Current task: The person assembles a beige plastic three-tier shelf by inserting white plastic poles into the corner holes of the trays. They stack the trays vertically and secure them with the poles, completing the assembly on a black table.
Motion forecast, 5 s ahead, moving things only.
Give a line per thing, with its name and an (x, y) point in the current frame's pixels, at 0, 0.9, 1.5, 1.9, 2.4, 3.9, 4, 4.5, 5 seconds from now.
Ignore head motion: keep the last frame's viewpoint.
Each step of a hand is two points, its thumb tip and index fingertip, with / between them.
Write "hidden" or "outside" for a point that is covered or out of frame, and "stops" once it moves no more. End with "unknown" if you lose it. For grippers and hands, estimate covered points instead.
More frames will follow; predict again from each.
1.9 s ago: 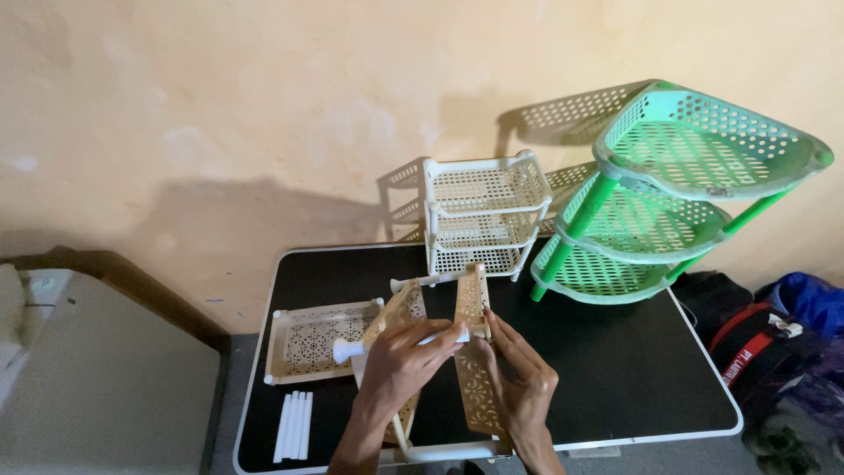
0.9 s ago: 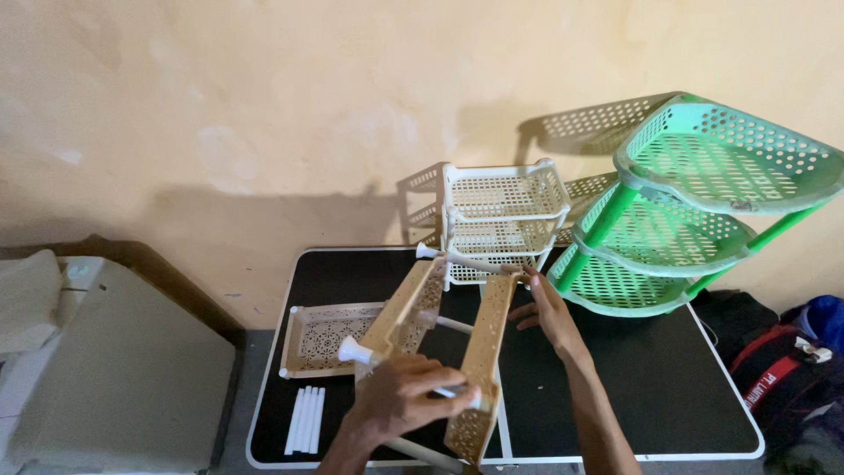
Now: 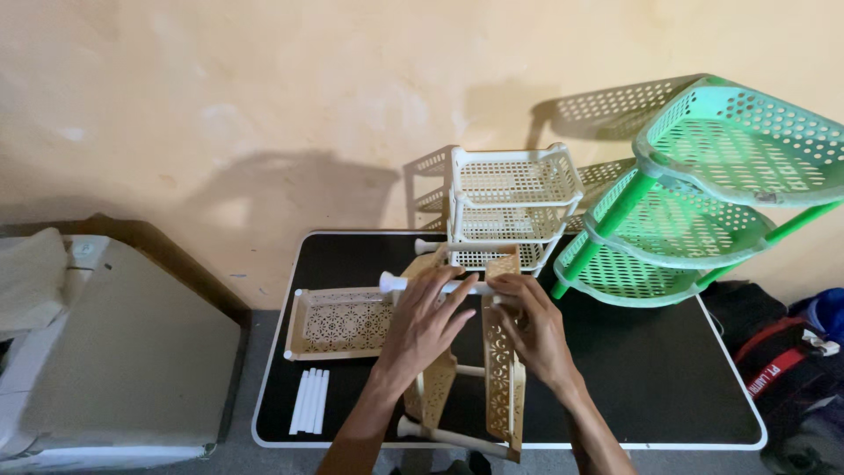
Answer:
left hand: (470, 315)/(470, 280) (468, 307)/(478, 283) (478, 309)/(485, 284) (478, 306)/(486, 283) (485, 318)/(495, 297) (493, 326)/(500, 306) (494, 326)/(496, 306) (495, 332)/(492, 309) (478, 330)/(482, 313)
right hand: (499, 315)/(494, 287) (500, 312)/(512, 285) (516, 314)/(529, 291) (520, 318)/(535, 294) (528, 316)/(543, 292) (517, 321)/(533, 284) (515, 321)/(540, 280) (504, 326)/(526, 294) (494, 341)/(519, 306)

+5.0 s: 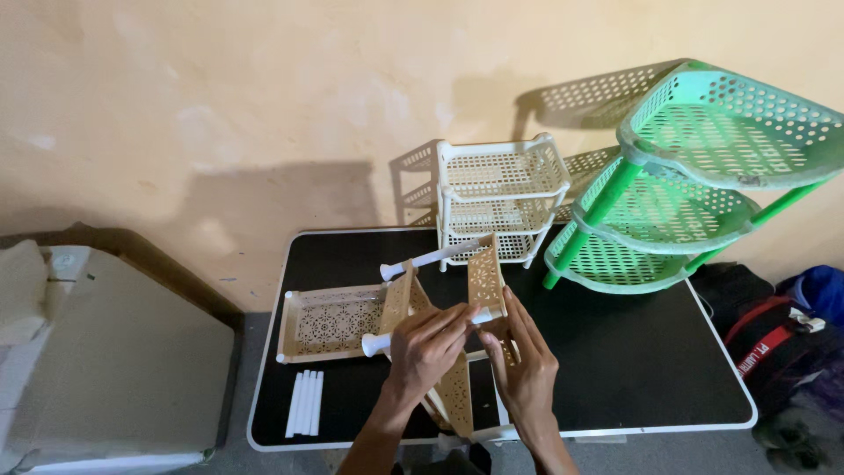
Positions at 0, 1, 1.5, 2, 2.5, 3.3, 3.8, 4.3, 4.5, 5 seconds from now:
beige two-tier plastic shelf: (455, 338) (470, 348) (476, 331) (474, 338) (472, 348) (479, 344) stops
left hand: (469, 326)/(471, 308) (484, 339)/(478, 312) (491, 361)/(488, 341) (459, 334)/(455, 322) (344, 305)/(357, 302) (364, 324)/(395, 318) (421, 343)/(406, 323) (413, 336)/(413, 320) (411, 339)/(408, 324) (248, 401)/(261, 389)
right hand: (485, 336)/(508, 300) (512, 314)/(513, 298) (525, 360)/(533, 351) (505, 358)/(492, 328) (618, 335)/(579, 316) (594, 340)/(554, 348) (562, 352)/(557, 351) (553, 349)/(547, 350) (560, 346)/(565, 342) (403, 307)/(394, 299)

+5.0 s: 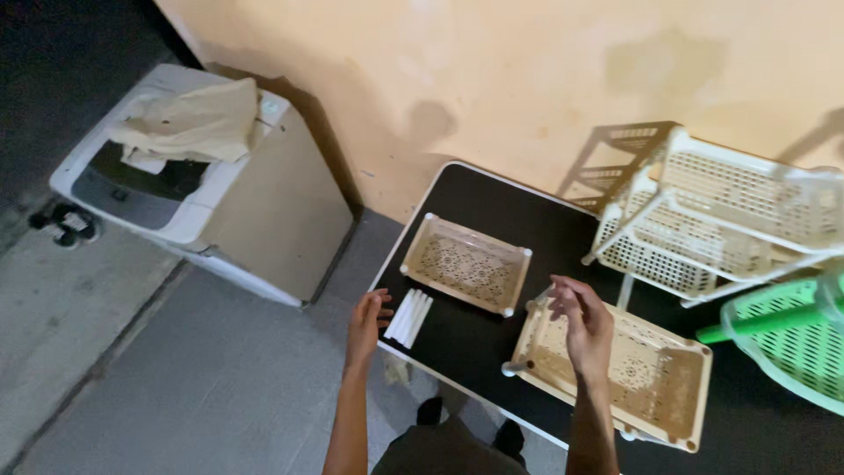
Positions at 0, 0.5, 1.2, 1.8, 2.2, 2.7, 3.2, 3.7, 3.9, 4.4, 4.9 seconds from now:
beige two-tier plastic shelf: (617, 369) (617, 369) (617, 369) (617, 369) (617, 369) (617, 369) (617, 369) (617, 369) (610, 361) (622, 363) (596, 367)
white plastic pole: (419, 322) (419, 322) (423, 324) (474, 257) (664, 272) (703, 331) (743, 343) (667, 325) (583, 340) (603, 332) (773, 376)
left hand: (375, 297)/(384, 291) (391, 310)/(390, 305) (417, 342)/(415, 341) (471, 289)/(463, 277) (635, 309)/(637, 282) (698, 307)/(718, 293) (694, 336)/(699, 309) (563, 342)/(562, 322) (535, 380)/(526, 336) (562, 345)/(569, 320) (645, 336)/(665, 311)
right hand: (565, 293)/(556, 281) (421, 301)/(425, 307) (420, 318)/(433, 331) (472, 262)/(476, 260) (658, 279)/(672, 269) (722, 350)/(710, 322) (754, 352)/(778, 337) (658, 335)/(647, 312) (576, 342)/(568, 330) (595, 339)/(582, 328) (724, 369)/(733, 335)

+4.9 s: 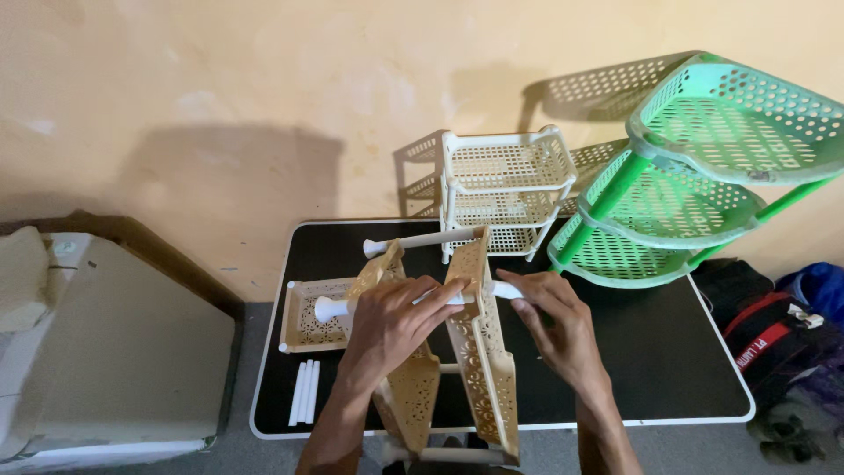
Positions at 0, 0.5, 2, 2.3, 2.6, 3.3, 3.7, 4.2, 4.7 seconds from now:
beige two-tier plastic shelf: (442, 350) (440, 346) (472, 281) (495, 294) (493, 314) stops
white plastic pole: (525, 293) (538, 306) (382, 270) (411, 312) (424, 339) stops
left hand: (457, 305)/(458, 280) (456, 316)/(459, 291) (389, 309)/(378, 292) (420, 335)/(412, 323) (428, 354)/(421, 342) (346, 355)/(344, 340) (201, 438)/(198, 428) (271, 406)/(266, 400) (318, 399)/(317, 396)
right hand: (513, 303)/(506, 275) (524, 311)/(516, 292) (572, 295)/(562, 278) (577, 318)/(571, 294) (565, 334)/(557, 316) (575, 295)/(571, 278) (348, 296)/(336, 290) (305, 371)/(311, 372) (319, 384)/(334, 384)

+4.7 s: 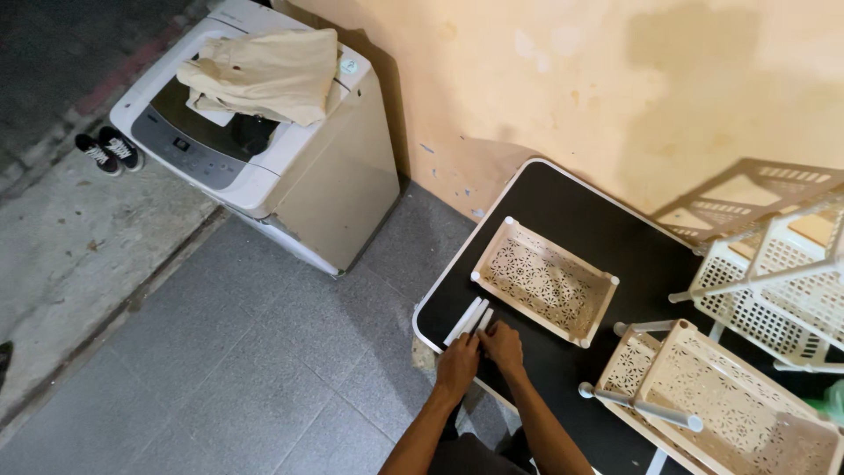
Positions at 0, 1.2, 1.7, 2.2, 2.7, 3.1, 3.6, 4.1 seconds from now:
white plastic pole: (666, 414) (666, 414) (666, 414) (666, 414) (666, 414) (666, 414) (663, 407) (779, 285)
white plastic pole: (481, 326) outside outside outside outside outside outside outside
left hand: (477, 347)/(476, 342) outside outside outside outside outside outside (685, 470)/(681, 461)
right hand: (477, 328)/(488, 337) outside outside outside outside outside outside outside

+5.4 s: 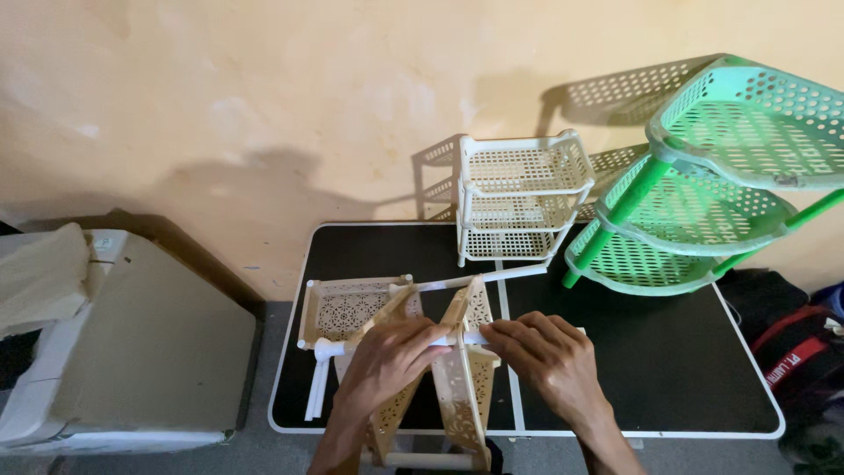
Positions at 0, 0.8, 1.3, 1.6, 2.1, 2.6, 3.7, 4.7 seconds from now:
beige two-tier plastic shelf: (433, 373) (433, 381) (485, 331) (494, 334) (514, 309) (503, 313) (475, 317) (475, 317)
white plastic pole: (514, 273) (506, 309) (572, 207) (584, 241) (592, 259) (572, 259) (450, 254) (450, 254)
white plastic pole: (521, 336) (515, 351) (367, 271) (411, 261) (446, 254) (439, 259) hidden (454, 254)
white plastic pole: (322, 388) (322, 388) (322, 388) (322, 388) (322, 388) (322, 388) (322, 388) (345, 376)
left hand: (445, 348)/(443, 330) (463, 358)/(466, 349) (370, 298)/(374, 287) (399, 298)/(396, 276) (447, 327)/(441, 315) (444, 326)/(437, 315) (278, 422)/(275, 416) (347, 394)/(341, 392)
right hand: (499, 349)/(490, 332) (489, 360)/(487, 349) (611, 312)/(605, 276) (586, 326)/(580, 310) (579, 326)/(587, 310) (569, 320)/(577, 310) (304, 374)/(309, 362) (342, 383)/(349, 378)

